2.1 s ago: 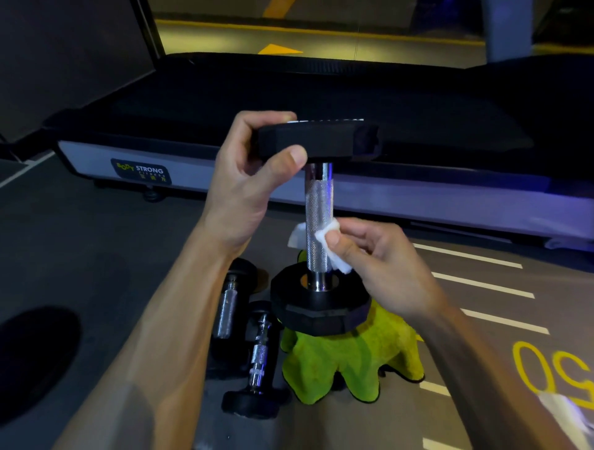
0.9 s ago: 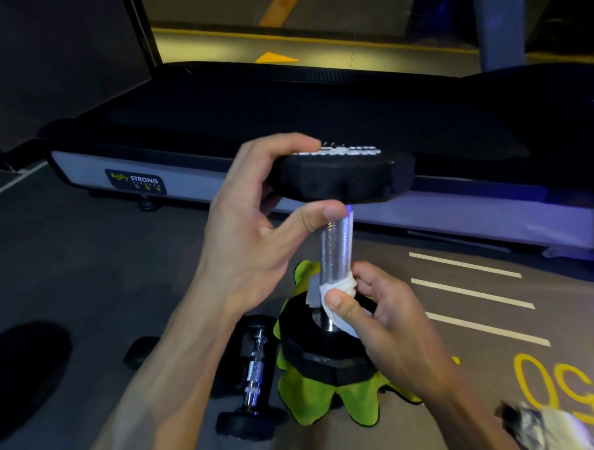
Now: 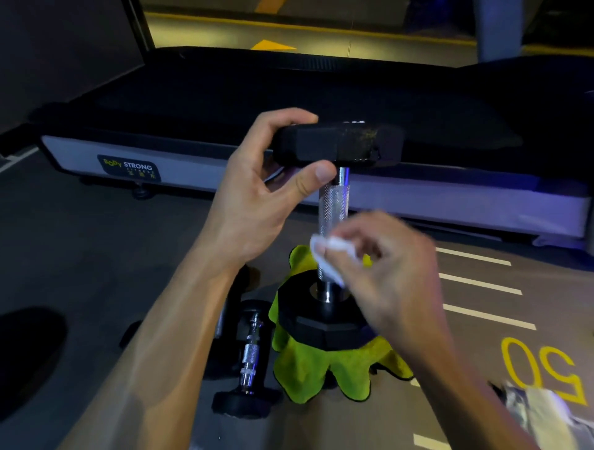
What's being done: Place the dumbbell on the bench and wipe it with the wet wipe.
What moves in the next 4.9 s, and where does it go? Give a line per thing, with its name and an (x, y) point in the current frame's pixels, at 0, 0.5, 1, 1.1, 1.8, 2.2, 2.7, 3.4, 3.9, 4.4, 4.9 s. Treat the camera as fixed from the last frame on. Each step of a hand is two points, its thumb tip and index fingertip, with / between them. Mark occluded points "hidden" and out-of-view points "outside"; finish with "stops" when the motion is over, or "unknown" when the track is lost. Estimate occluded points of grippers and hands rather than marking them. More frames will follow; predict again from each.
large black faceted dumbbell: (332, 230) (331, 230) (331, 229) (330, 230) (333, 232) (330, 225) (335, 231) (356, 236) (366, 242) stops
white wet wipe: (334, 254) (357, 193) (338, 201) (340, 200) (343, 201) (332, 247) (341, 281) (351, 281) (351, 282) (358, 284) (354, 269)
left hand: (331, 165)/(315, 126) (326, 159)/(311, 124) (322, 160)/(311, 124) (322, 159)/(309, 125) (327, 164)/(314, 125) (319, 159)/(308, 124) (335, 163)/(319, 125) (385, 169)/(363, 124) (404, 178)/(372, 129) (399, 178)/(369, 129) (400, 169)/(370, 125)
right hand: (320, 243)/(331, 250) (352, 186)/(363, 191) (339, 231)/(331, 196) (341, 238)/(332, 199) (340, 212)/(346, 205) (338, 239)/(349, 254) (336, 286)/(317, 264) (340, 294)/(328, 277) (332, 280)/(350, 287) (351, 288)/(330, 284) (342, 267)/(334, 265)

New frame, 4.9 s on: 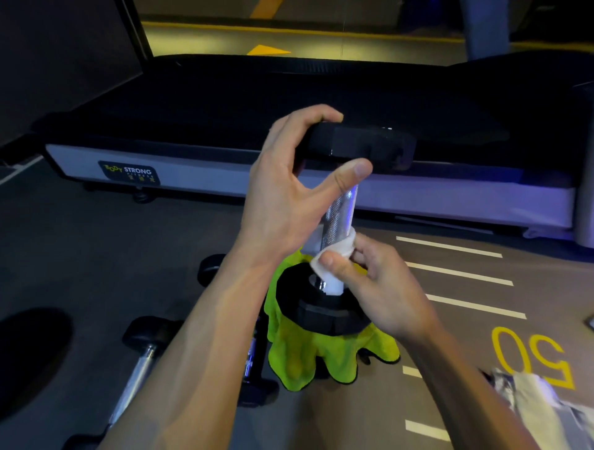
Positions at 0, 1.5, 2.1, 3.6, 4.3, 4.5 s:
large black faceted dumbbell: (339, 226) (334, 230) (336, 231) (334, 228) (306, 230) (304, 228)
white wet wipe: (334, 257) (328, 256) (336, 272) (339, 256) (331, 236) (329, 232)
left hand: (366, 162)/(339, 123) (361, 167)/(337, 126) (363, 169)/(339, 126) (360, 164)/(337, 124) (293, 162)/(281, 124) (293, 160)/(279, 125)
right hand: (323, 255)/(317, 254) (329, 244)/(338, 279) (329, 270)/(323, 228) (338, 230)/(322, 220) (317, 246)/(300, 244) (313, 224)/(294, 241)

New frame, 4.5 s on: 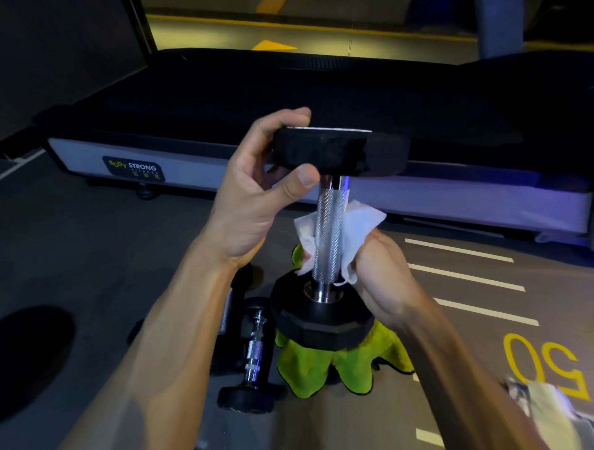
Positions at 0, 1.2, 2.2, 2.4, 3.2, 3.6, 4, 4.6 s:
white wet wipe: (351, 238) (333, 212) (330, 204) (328, 207) (353, 236) (358, 240) (339, 246) (349, 267)
left hand: (322, 162)/(304, 123) (320, 154)/(303, 118) (322, 152)/(306, 117) (321, 157)/(305, 121) (326, 158)/(310, 121) (326, 160)/(309, 123) (322, 162)/(306, 126) (333, 160)/(316, 122)
right hand: (332, 229)/(314, 247) (337, 191)/(311, 196) (333, 170)/(320, 180) (345, 168)/(316, 188) (368, 237)/(332, 222) (385, 263)/(347, 222) (338, 235)/(314, 250) (342, 284)/(381, 301)

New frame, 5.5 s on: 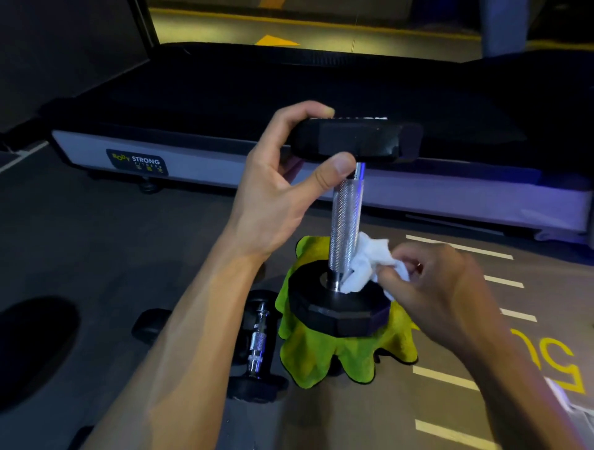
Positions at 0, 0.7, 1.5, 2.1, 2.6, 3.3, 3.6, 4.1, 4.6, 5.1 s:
large black faceted dumbbell: (345, 225) (343, 207) (371, 220) (408, 215) (420, 213) (418, 212) (415, 216) (390, 219) (352, 233) (229, 337)
white wet wipe: (369, 263) (354, 168) (418, 172) (398, 175) (403, 166) (418, 163) (407, 207) (395, 235) (381, 253) (359, 341)
left hand: (346, 162)/(327, 122) (332, 148)/(317, 116) (406, 160)/(377, 118) (421, 129)/(400, 102) (424, 119)/(403, 97) (417, 126)/(401, 100) (424, 123)/(403, 100) (386, 199)/(343, 168) (349, 221)/(354, 228) (228, 283)/(246, 285)
right hand: (380, 269)/(405, 284) (357, 180)/(329, 167) (387, 174)/(376, 182) (373, 178)/(381, 190) (383, 182)/(379, 192) (380, 176)/(380, 195) (386, 195)/(362, 244) (353, 239)/(380, 273) (368, 248)/(363, 289) (372, 348)/(390, 398)

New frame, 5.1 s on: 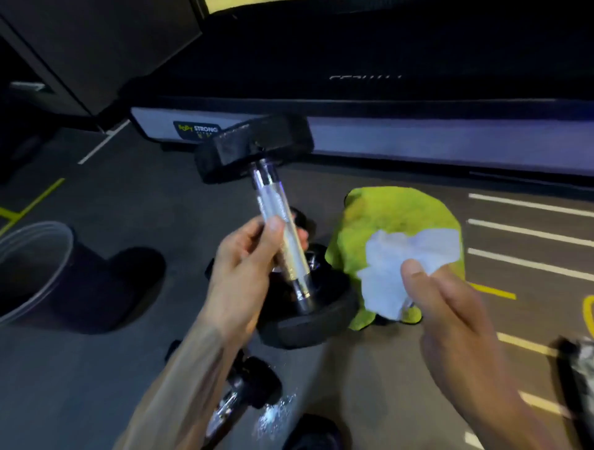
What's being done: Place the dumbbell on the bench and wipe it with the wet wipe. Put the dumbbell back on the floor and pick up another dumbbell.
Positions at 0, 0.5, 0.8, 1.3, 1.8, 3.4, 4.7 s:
large black faceted dumbbell: (283, 232) outside outside (189, 408) (210, 426) (316, 328) (316, 328)
white wet wipe: (401, 267) (323, 393) (308, 393) (303, 391) (304, 395) (327, 348) (338, 335)
small black round dumbbell: (316, 310) (316, 310) (316, 310) (316, 310) (316, 310) (316, 310) (314, 289)
left hand: (280, 218)/(296, 223) (188, 374)/(186, 388) (214, 399)/(193, 414) (211, 374)/(204, 369) (225, 399)/(205, 413) (285, 281)/(286, 283) (322, 271)/(313, 270)
right hand: (413, 272)/(429, 317) (322, 388)/(353, 425) (307, 391)/(334, 425) (302, 388)/(330, 420) (302, 394)/(333, 425) (329, 340)/(342, 358) (341, 329)/(353, 352)

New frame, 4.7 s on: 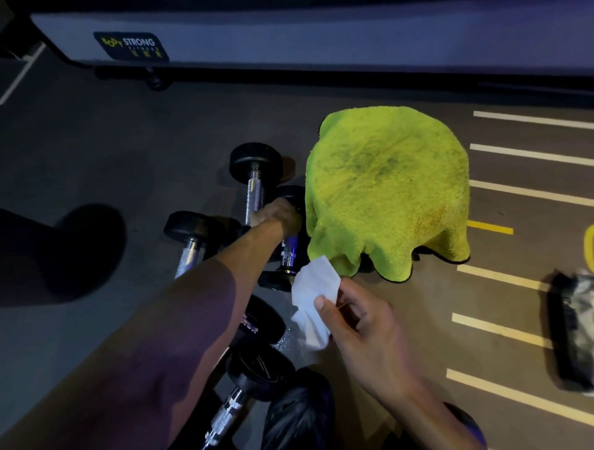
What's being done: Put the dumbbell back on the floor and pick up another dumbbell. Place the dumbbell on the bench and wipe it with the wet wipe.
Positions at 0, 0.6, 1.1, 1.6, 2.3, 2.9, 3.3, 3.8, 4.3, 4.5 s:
white wet wipe: (315, 301) (314, 316) (413, 247) (476, 169) (432, 144) (417, 159) (404, 147) (377, 148) (392, 91) (397, 142)
small black round dumbbell: (291, 241) (261, 228) (350, 49) (408, 78) (419, 55) (420, 48) (419, 49) (419, 49) (422, 43) (423, 43)
left hand: (302, 217)/(293, 215) (257, 195)/(264, 204) outside outside outside outside outside outside outside outside
right hand: (317, 295)/(333, 317) (318, 313)/(326, 320) (417, 256)/(411, 262) (514, 190)/(481, 173) (439, 163)/(411, 156) (470, 161)/(433, 170) (412, 157)/(398, 125) (381, 159)/(361, 153) (415, 100)/(407, 92) (419, 139)/(410, 132)

